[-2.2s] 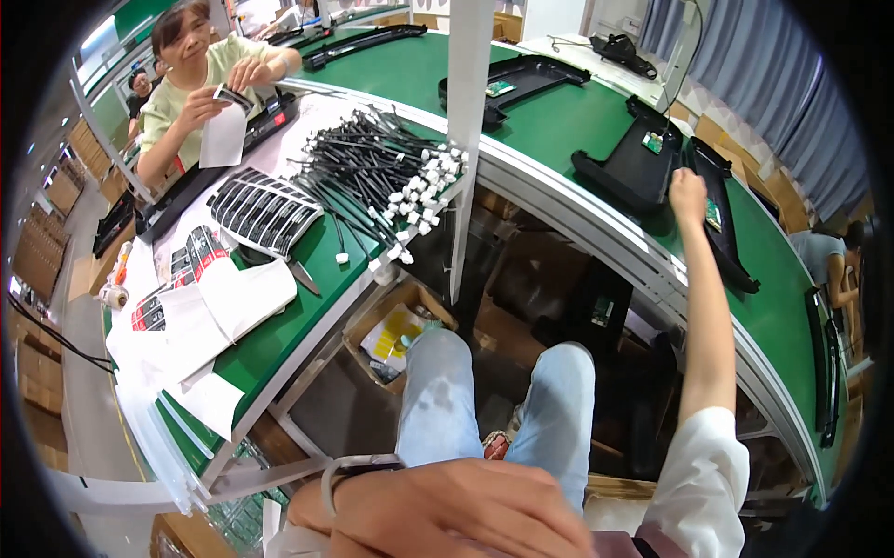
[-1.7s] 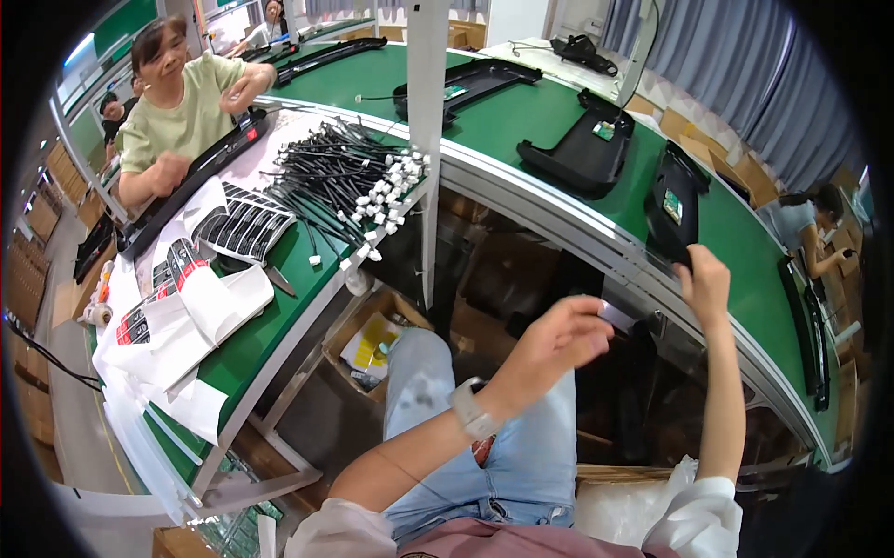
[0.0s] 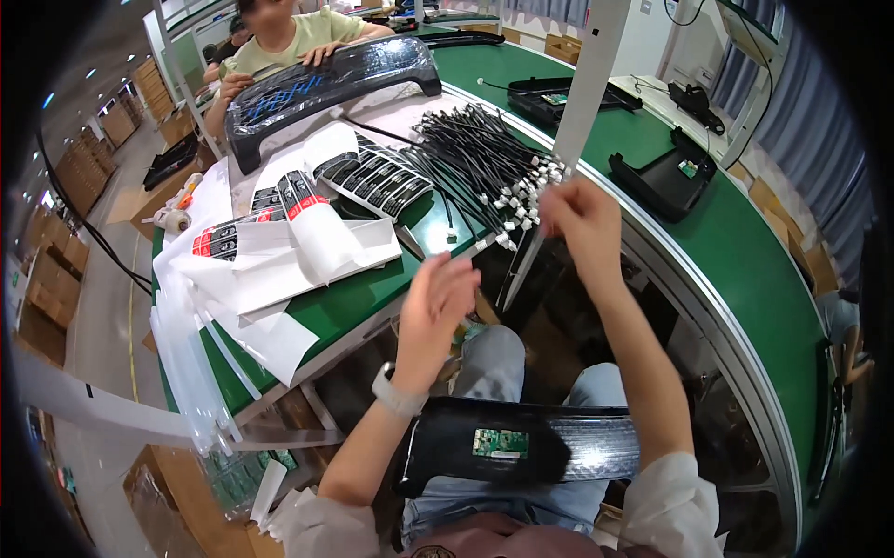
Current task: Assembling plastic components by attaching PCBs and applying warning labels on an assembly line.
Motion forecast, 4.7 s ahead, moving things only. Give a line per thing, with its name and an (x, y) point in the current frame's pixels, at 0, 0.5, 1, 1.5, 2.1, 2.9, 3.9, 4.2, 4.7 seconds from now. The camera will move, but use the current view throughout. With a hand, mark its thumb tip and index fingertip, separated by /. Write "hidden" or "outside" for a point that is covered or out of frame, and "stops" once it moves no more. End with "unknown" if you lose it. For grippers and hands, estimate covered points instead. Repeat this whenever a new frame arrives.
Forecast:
black plastic panel with circuit board: (528, 444) (528, 444) (528, 444) (528, 444) (530, 446) (524, 447) (544, 451) stops
black cable with white connector: (538, 209) (582, 373) (566, 403) (425, 423) (426, 395) (464, 428) stops
backing sheet of warning labels: (314, 223) (314, 223) (314, 223) (314, 223) (314, 223) (308, 207) (524, 331) (519, 355) (550, 373)
left hand: (462, 293)/(458, 264) (553, 368)/(545, 361) (552, 413)/(550, 402) (474, 446)/(473, 442) (467, 435)/(463, 432) (320, 206)/(280, 207) (453, 385)/(485, 367) (535, 362)/(554, 292) (545, 379)/(546, 356)
right hand: (548, 190)/(550, 193) (595, 375)/(584, 365) (560, 400)/(560, 391) (492, 444)/(498, 436) (523, 441)/(529, 432) (531, 433)/(535, 422) (583, 310)/(580, 275) (560, 362)/(563, 342) (558, 372)/(563, 350)

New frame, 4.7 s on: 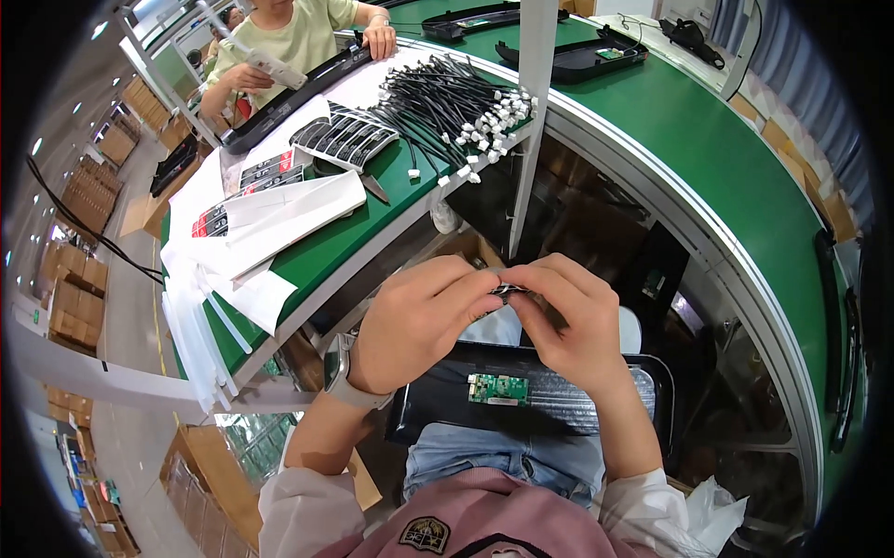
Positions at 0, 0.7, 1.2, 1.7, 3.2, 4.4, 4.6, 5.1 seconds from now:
black plastic panel with circuit board: (531, 395) (531, 395) (531, 395) (531, 395) (521, 387) (519, 390) (523, 391) (513, 391)
backing sheet of warning labels: (500, 300) (490, 306) (433, 352) (299, 203) stops
black and red warning label: hidden hidden (464, 337) (538, 256) (489, 389) (474, 395) stops
left hand: (495, 306)/(490, 281) (489, 305)/(485, 294) (477, 280)/(475, 273) (241, 154)/(218, 154) (447, 381)/(437, 377) (435, 384)/(406, 385) stops
right hand: (514, 300)/(510, 274) (511, 301)/(519, 294) (505, 296)/(510, 285) (564, 337)/(570, 286) (536, 394)/(543, 392) (520, 394)/(530, 396) (516, 392)/(527, 394) (524, 394)/(545, 370)

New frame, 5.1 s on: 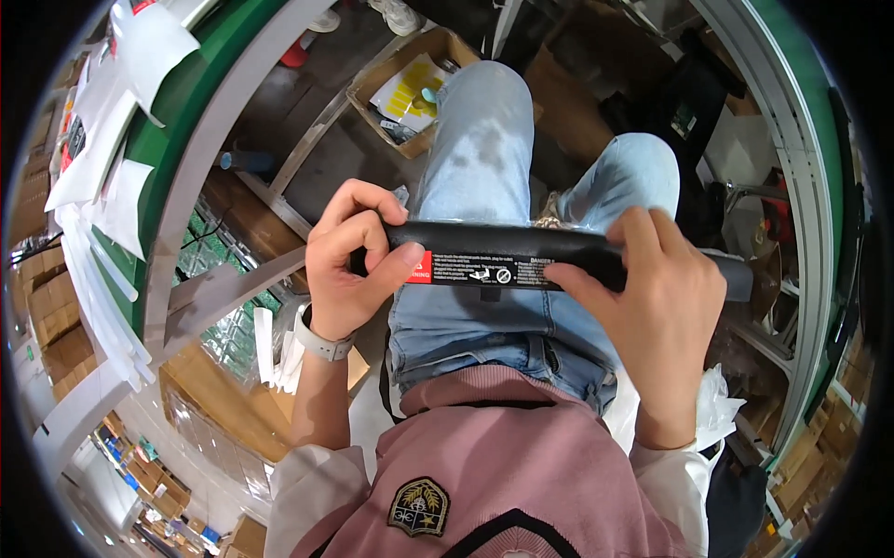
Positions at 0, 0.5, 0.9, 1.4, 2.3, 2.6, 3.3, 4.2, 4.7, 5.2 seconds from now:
black plastic panel with circuit board: (545, 257) (570, 255) (741, 186) hidden hidden hidden hidden hidden hidden hidden
black plastic panel with circuit board: hidden hidden hidden hidden hidden (837, 214) (538, 215) (586, 254) (614, 256) (554, 216)
black cable with white connector: hidden hidden hidden hidden hidden hidden hidden outside (583, 171) (338, 206)
left hand: (417, 252)/(370, 265) (409, 235)/(364, 251) unknown
right hand: (568, 270)/(607, 235) (690, 285)/(698, 246) (794, 315)/(798, 309) unknown

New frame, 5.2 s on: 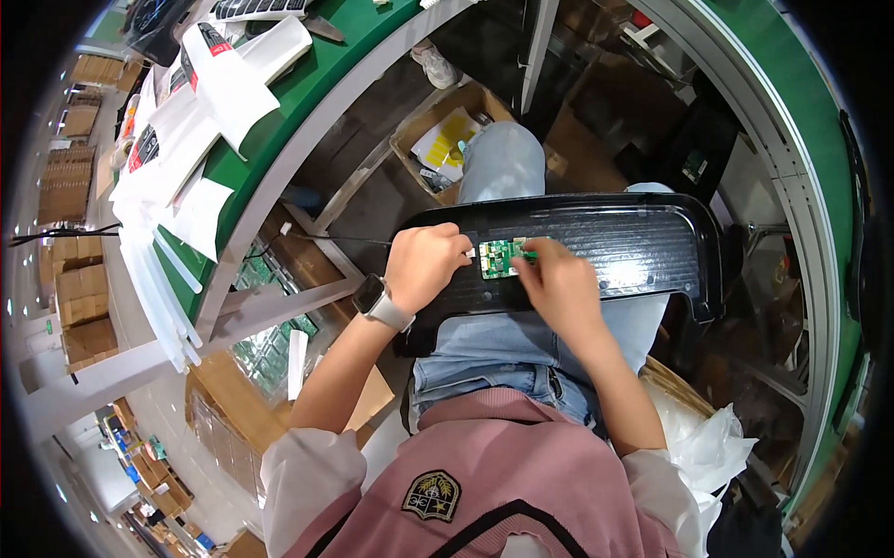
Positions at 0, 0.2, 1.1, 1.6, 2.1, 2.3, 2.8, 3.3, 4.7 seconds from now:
black plastic panel with circuit board: (556, 258) (555, 255) (547, 253) (568, 271) (568, 271) (568, 271) (568, 271) (568, 271) (581, 264)
black cable with white connector: (377, 243) (388, 224) (432, 242) (432, 242) (432, 242) (432, 242) hidden hidden hidden
backing sheet of warning labels: (226, 86) (226, 86) (226, 86) (239, 42) (467, 122) (467, 214) (546, 188) (543, 168) (214, 62)
left hand: (470, 259)/(466, 251) (471, 255)/(469, 245) (207, 52)/(166, 76) (234, 27)/outside (477, 163)/outside (532, 166)/(553, 73) (525, 195)/(542, 156) (530, 193)/(530, 146) (487, 219)/(485, 203)
right hand: (516, 260)/(529, 253) (552, 251)/(560, 246) (555, 258)/(562, 234) (547, 173)/(547, 130) (545, 135)/(553, 97) (553, 164)/(574, 120) (572, 173)/(592, 156) (557, 169)/(567, 133) (691, 295)/(715, 254)

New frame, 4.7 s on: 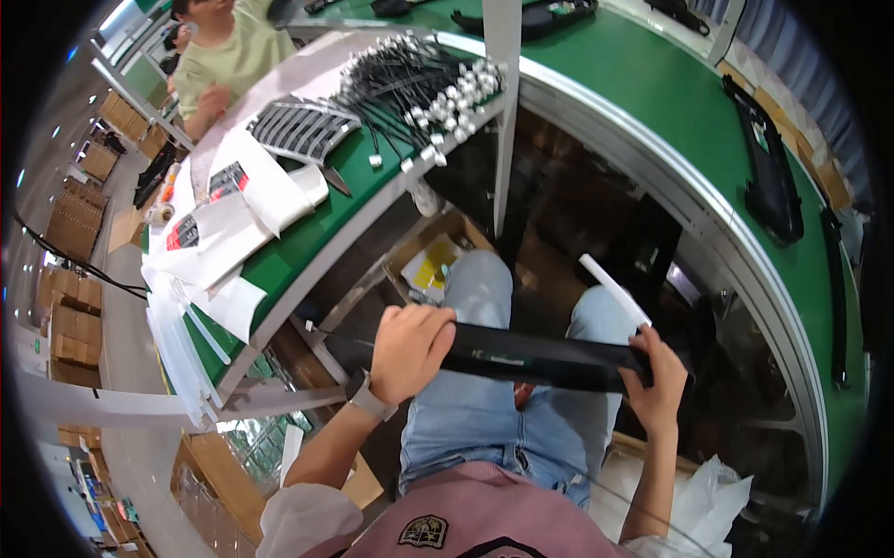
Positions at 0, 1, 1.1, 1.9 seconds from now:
black plastic panel with circuit board: (524, 357) (494, 372) (493, 373) (487, 374)
black and red warning label: (615, 290) (454, 379) stops
left hand: (452, 330)/(452, 319) (414, 365)/(398, 371) (414, 367)/(397, 372) (415, 372)/(386, 373)
right hand: (635, 367)/(645, 328) (502, 379)/(507, 379) stops

